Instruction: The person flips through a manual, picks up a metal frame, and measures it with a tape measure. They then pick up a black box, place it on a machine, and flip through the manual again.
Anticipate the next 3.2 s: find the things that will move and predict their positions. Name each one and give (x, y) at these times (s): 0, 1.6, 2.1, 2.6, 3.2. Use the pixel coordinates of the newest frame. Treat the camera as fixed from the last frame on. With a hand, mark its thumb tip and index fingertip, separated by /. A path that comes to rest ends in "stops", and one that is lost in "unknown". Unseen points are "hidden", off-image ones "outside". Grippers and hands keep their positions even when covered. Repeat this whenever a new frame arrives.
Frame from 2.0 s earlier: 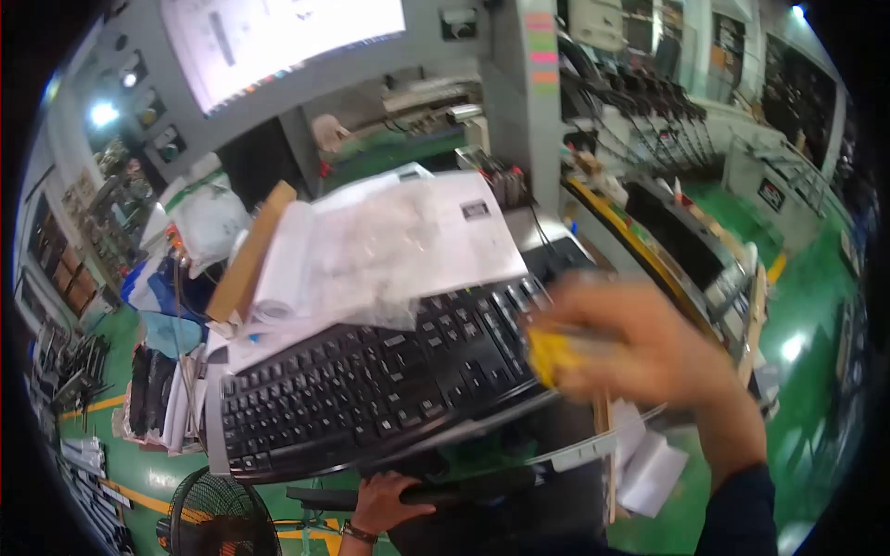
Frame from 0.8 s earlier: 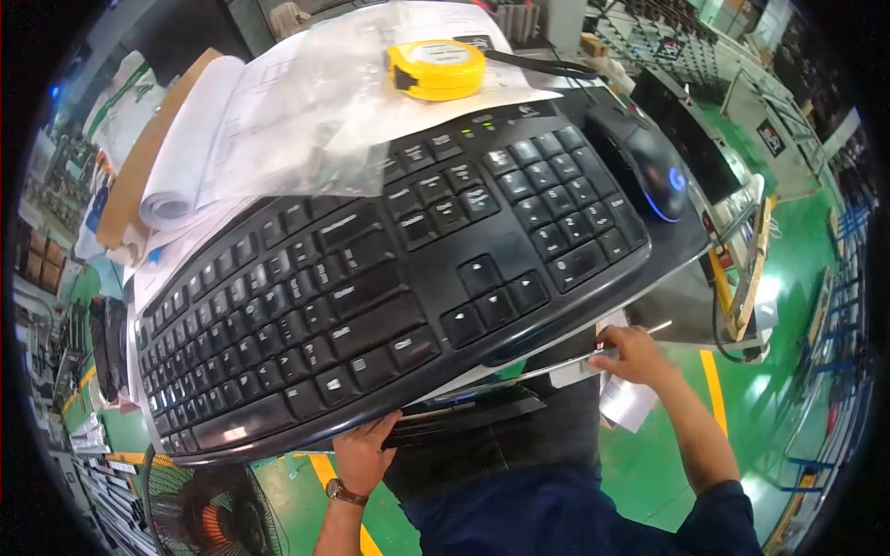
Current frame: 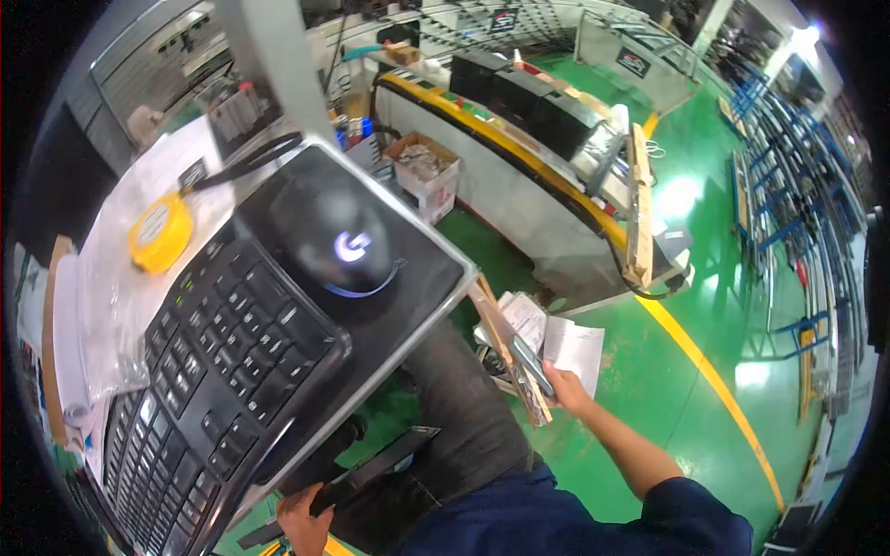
silver metal bar with plate: (528, 364) hidden hidden (609, 171) (609, 171)
long black metal profile: (348, 484) hidden hidden hidden (447, 446)

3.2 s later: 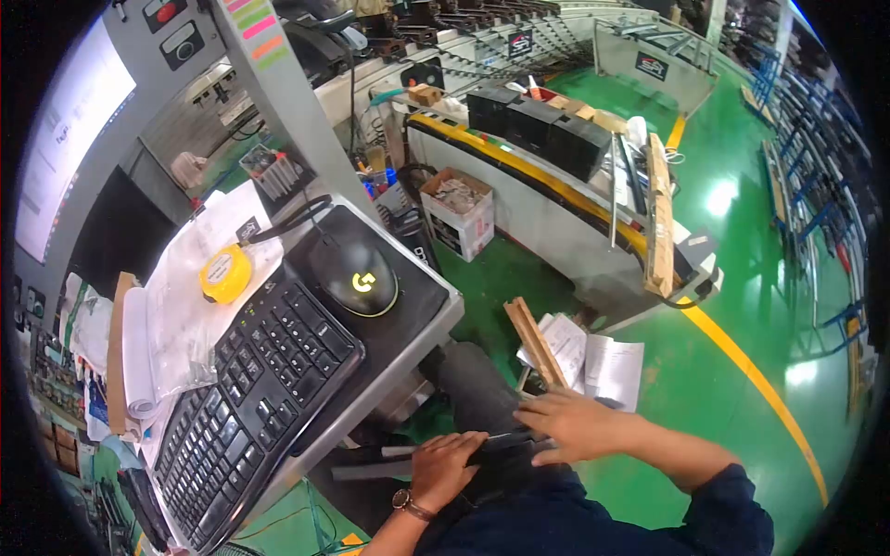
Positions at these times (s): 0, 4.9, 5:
long black metal profile: (466, 449) (569, 108) (569, 108)

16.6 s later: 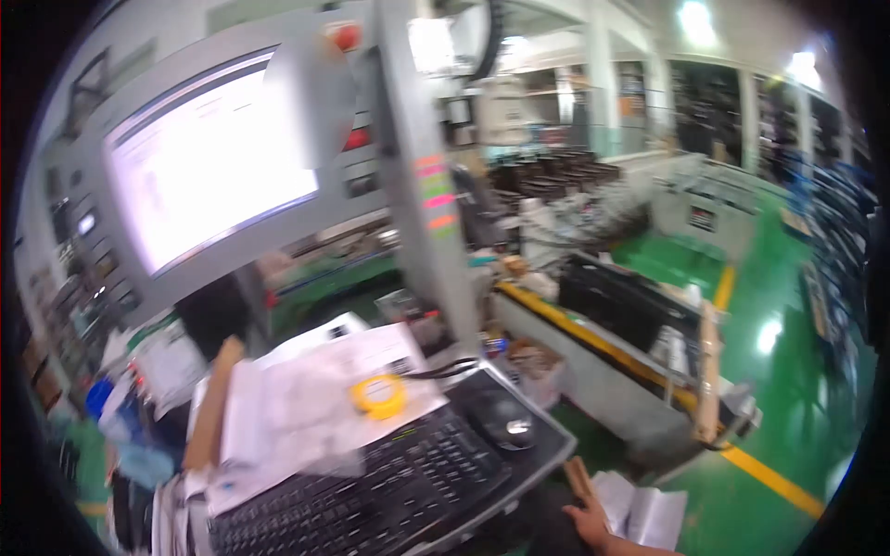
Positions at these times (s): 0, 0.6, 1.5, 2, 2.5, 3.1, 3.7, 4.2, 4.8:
manual with colored tabs: (612, 500) (612, 500) (612, 500) (612, 500) (612, 500) (607, 499) (603, 510) (622, 486) (630, 473)
left hand: outside/(463, 555) outside/(464, 555) outside outside outside outside outside outside (514, 544)/(505, 544)
right hand: (570, 508)/(579, 495) (584, 417)/(581, 399) (623, 552)/(631, 553) (632, 536)/(648, 536) (639, 524)/(651, 522) (617, 489)/(630, 474) (616, 491)/(618, 487) (651, 470)/(645, 476) (656, 458)/(649, 449)

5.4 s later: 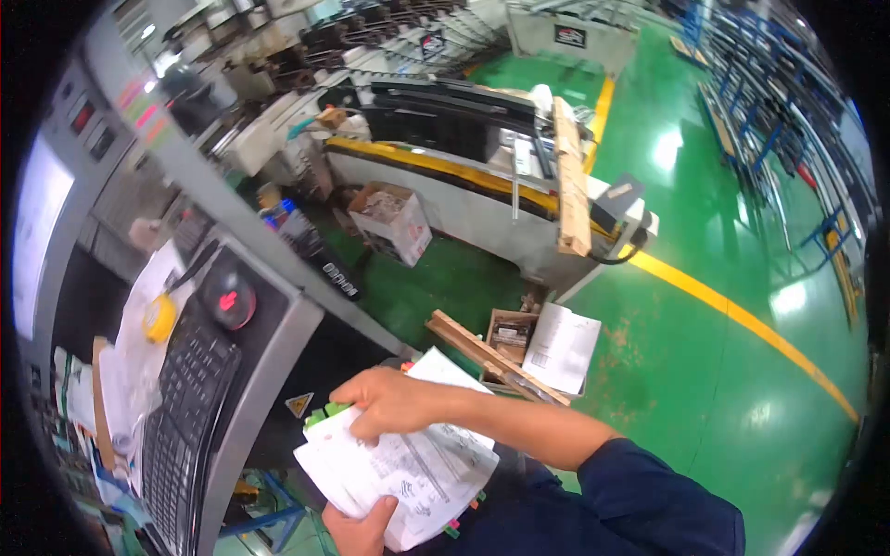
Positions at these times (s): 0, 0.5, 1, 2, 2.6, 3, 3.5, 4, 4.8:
manual with colored tabs: (403, 459) (390, 489) (408, 481) (423, 487) (397, 483) (344, 510) (363, 507) (388, 487) (367, 495)
left hand: (386, 496)/(361, 472) outside/(336, 553) (359, 553)/(352, 542) (359, 552)/(353, 542) (359, 553)/(355, 543) outside outside (328, 551)/(309, 546) (294, 527)/(281, 510)
right hand: (367, 435)/(354, 424) (384, 467)/(362, 436) (431, 430)/(434, 407) (428, 410)/(444, 389) (410, 382)/(414, 367) (306, 461)/(302, 436) (380, 428)/(375, 417) (422, 451)/(417, 412) (380, 513)/(371, 502)

